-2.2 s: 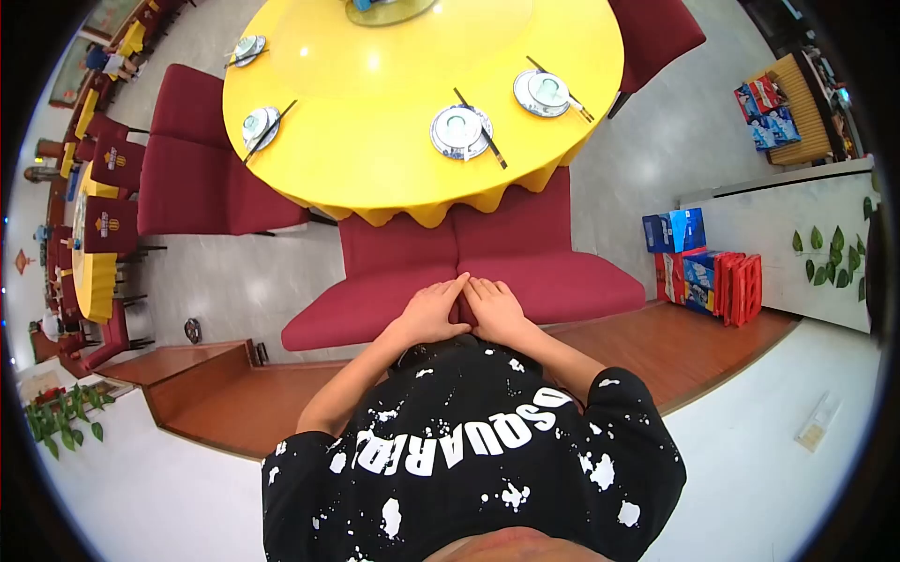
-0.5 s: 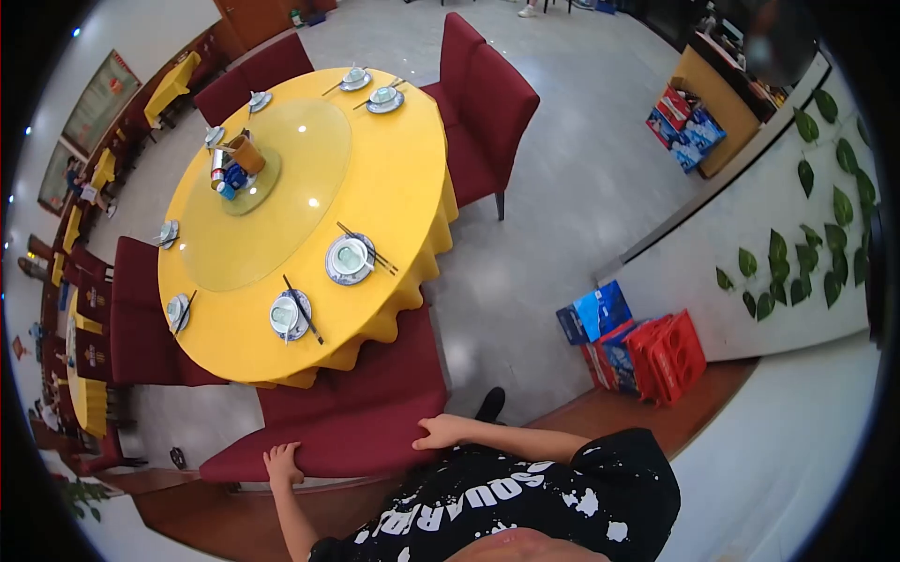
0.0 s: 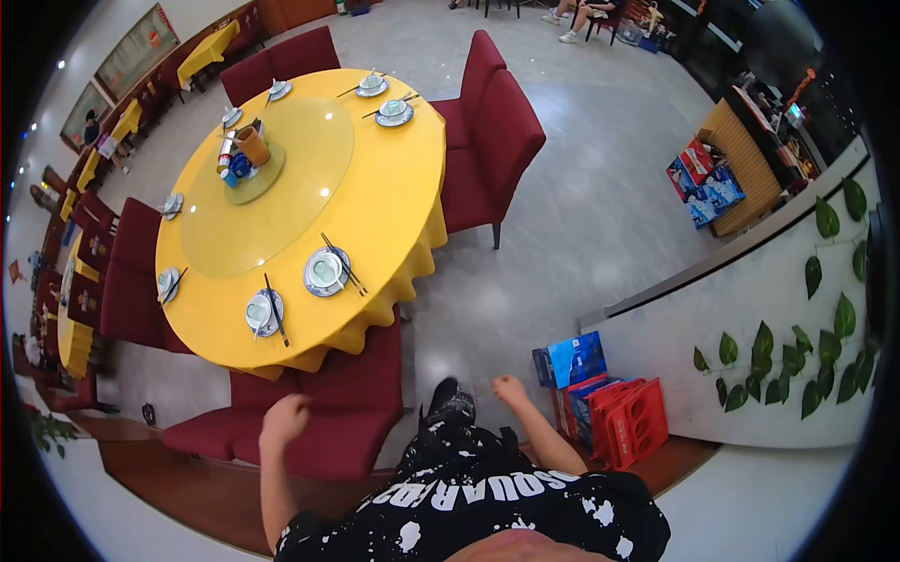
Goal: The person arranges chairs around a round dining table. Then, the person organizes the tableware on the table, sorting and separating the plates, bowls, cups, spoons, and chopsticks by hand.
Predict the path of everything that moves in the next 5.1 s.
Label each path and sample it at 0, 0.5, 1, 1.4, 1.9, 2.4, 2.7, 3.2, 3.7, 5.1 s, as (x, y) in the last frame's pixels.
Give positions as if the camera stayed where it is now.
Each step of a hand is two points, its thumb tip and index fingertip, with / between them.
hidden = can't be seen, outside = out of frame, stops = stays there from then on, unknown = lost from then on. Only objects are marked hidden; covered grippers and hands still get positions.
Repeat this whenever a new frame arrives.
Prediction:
burgundy covered dining chair: (492, 155) (492, 155) (492, 155) (492, 155) (492, 155) (487, 146) (496, 145) (496, 137) (500, 133) (494, 120)
left hand: (302, 407)/(301, 398) (526, 212)/(527, 175) (689, 90)/(701, 74) (659, 50)/(664, 34) (537, 61)/(518, 48) (508, 69)/(495, 65) (513, 70)/(500, 66) (513, 62)/(498, 60) (517, 60)/(506, 59) (491, 24)/(485, 23)
right hand: (492, 382)/(494, 382) (574, 366)/(574, 369) (607, 238)/(607, 244) (598, 157)/(598, 161) (523, 58)/(511, 44) (502, 60)/(496, 58) (507, 56)/(501, 54) (508, 61)/(499, 60) (514, 57)/(507, 56) (501, 46)/(499, 50)

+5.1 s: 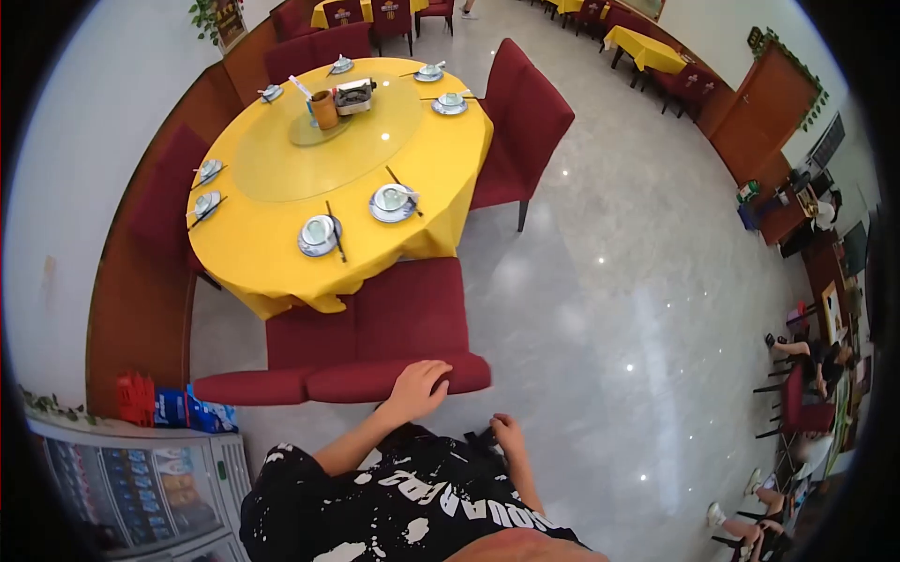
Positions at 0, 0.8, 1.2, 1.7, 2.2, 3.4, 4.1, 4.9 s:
burgundy covered dining chair: (523, 140) (523, 140) (523, 140) (523, 140) (523, 141) (528, 122) (532, 118) (534, 102)
left hand: (447, 385)/(449, 370) (607, 219)/(604, 217) (623, 129)/(622, 128) (571, 95)/(552, 83) (538, 74)/(524, 67) (540, 62)/(527, 57) (541, 61)/(528, 55) (544, 50)/(537, 51)
right hand: (502, 419)/(502, 416) (633, 348)/(630, 353) (644, 263)/(643, 268) (602, 127)/(600, 130) (542, 58)/(531, 45) (533, 58)/(526, 54) (537, 57)/(527, 55) (520, 48)/(515, 49)

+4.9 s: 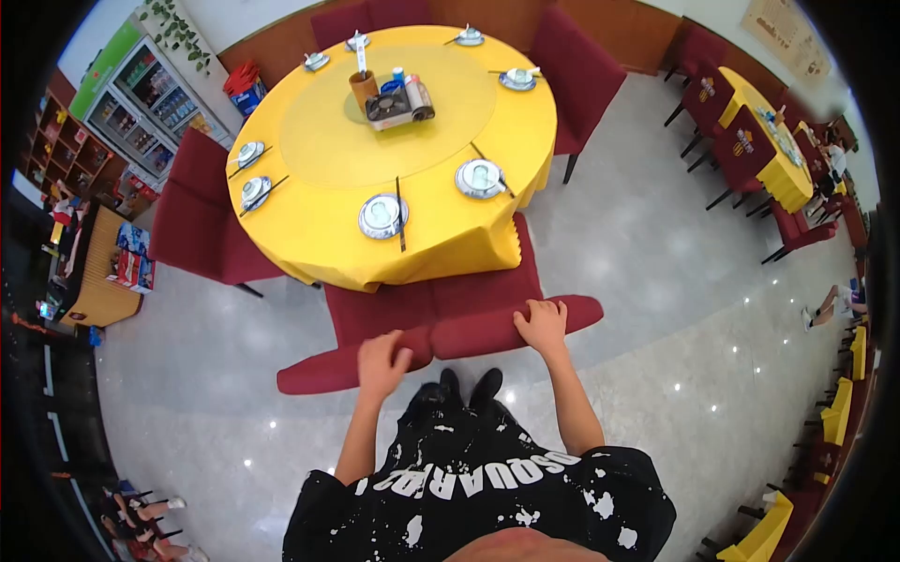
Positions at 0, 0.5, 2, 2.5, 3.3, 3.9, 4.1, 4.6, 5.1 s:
burgundy covered dining chair: (584, 96) (584, 96) (584, 96) (584, 96) (584, 96) (584, 96) (577, 76) (579, 68) (584, 62)
left hand: (415, 352)/(405, 332) (279, 363)/(276, 361) (527, 326)/(518, 315) (630, 274)/(619, 269) (678, 123)/(672, 124) (609, 47)/(592, 37) (597, 39)/(579, 29) (587, 29)/(576, 27) (592, 33)/(580, 31)
right hand: (512, 318)/(523, 307) (402, 381)/(394, 333) (598, 371)/(601, 364) (664, 328)/(663, 325) (701, 228)/(698, 233) (617, 52)/(613, 47) (596, 30)/(586, 20) (579, 27)/(573, 26) (582, 28)/(578, 28)

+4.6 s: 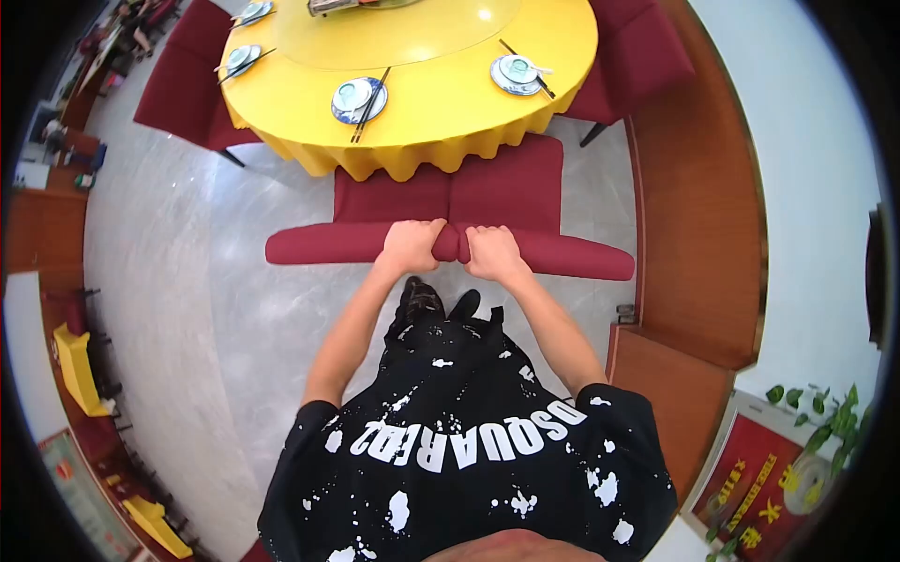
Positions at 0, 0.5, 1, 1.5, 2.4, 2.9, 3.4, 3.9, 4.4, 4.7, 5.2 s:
burgundy covered dining chair: (527, 222) (527, 231) (528, 222) (526, 224) (522, 229) (516, 230) (502, 223) (503, 227) (502, 222) (502, 226) (504, 231)
left hand: (435, 258)/(442, 225) (435, 276)/(446, 244) (438, 264)/(446, 233) (457, 275)/(460, 231) (469, 259)/(477, 221) (459, 264)/(462, 226) (446, 245)/(448, 210) (451, 258)/(451, 228) (459, 253)/(461, 221) (456, 254)/(464, 220) (470, 244)/(472, 211)
right hand: (475, 259)/(477, 241) (477, 271)/(475, 256) (477, 270)/(476, 249) (467, 273)/(472, 239) (622, 238)/(623, 236) (613, 240)/(613, 241) (598, 240)/(597, 239) (604, 235)/(602, 233) (603, 234)/(602, 231) (603, 239)/(603, 232) (629, 240)/(617, 235)

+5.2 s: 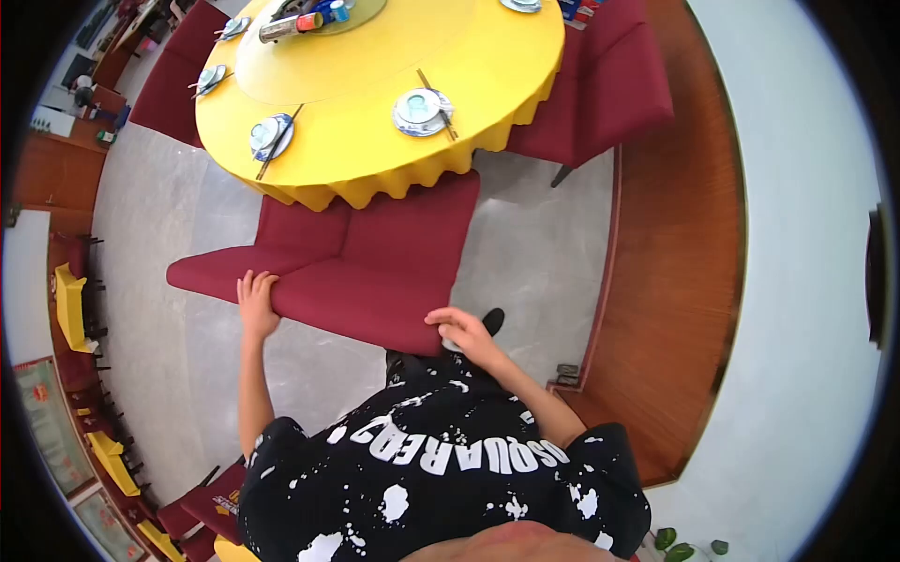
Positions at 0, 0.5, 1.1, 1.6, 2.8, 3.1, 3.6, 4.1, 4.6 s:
left hand: (278, 305)/(279, 277) (268, 304)/(265, 272) (390, 137)/(383, 138) (392, 128)/(390, 130) (508, 194)/(508, 198) (579, 176)/(575, 181) (652, 68)/(641, 66) (654, 45)/(643, 48) (578, 21)/(570, 24)
right hand: (439, 336)/(430, 325) (487, 241)/(478, 243) (456, 102)/(456, 103) (440, 112)/(444, 111) (634, 232)/(630, 236) (656, 217)/(653, 219) (669, 132)/(665, 136) (669, 77)/(666, 79) outside

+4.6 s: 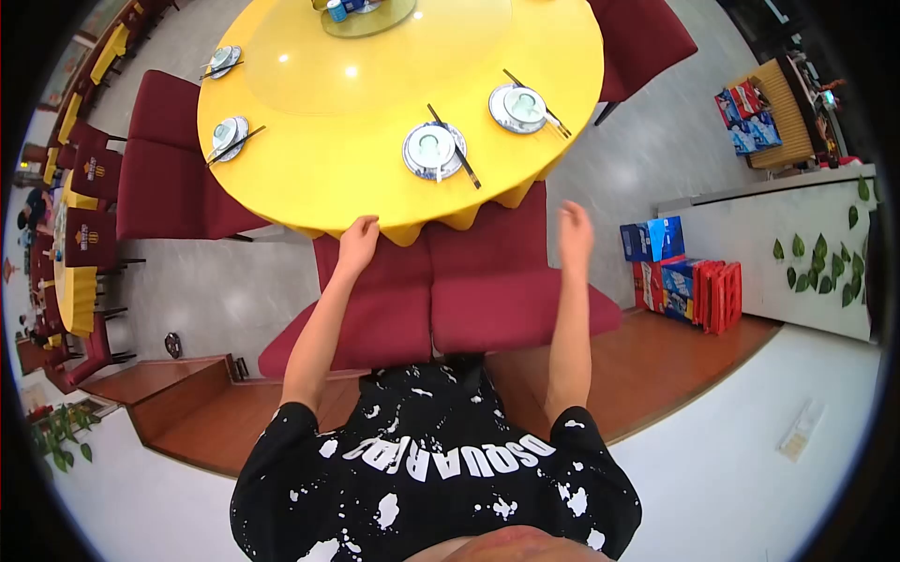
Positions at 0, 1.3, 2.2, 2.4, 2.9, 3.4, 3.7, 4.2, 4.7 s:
plate, bowl, cup, spoon and chopsticks set: (435, 150) (354, 170) stops
left hand: (373, 227)/(373, 220) (325, 177)/(328, 171) (397, 253)/(399, 248) (459, 265)/(458, 260) (478, 283)/(474, 274) stops
right hand: (569, 212)/(573, 205) (382, 175)/(380, 162) (536, 123)/(535, 128) (532, 127)/(533, 130) (514, 139)/(509, 145) (556, 146)/(563, 146) (542, 129)/(549, 127) (543, 129)/(544, 122) (543, 128)/(545, 119)

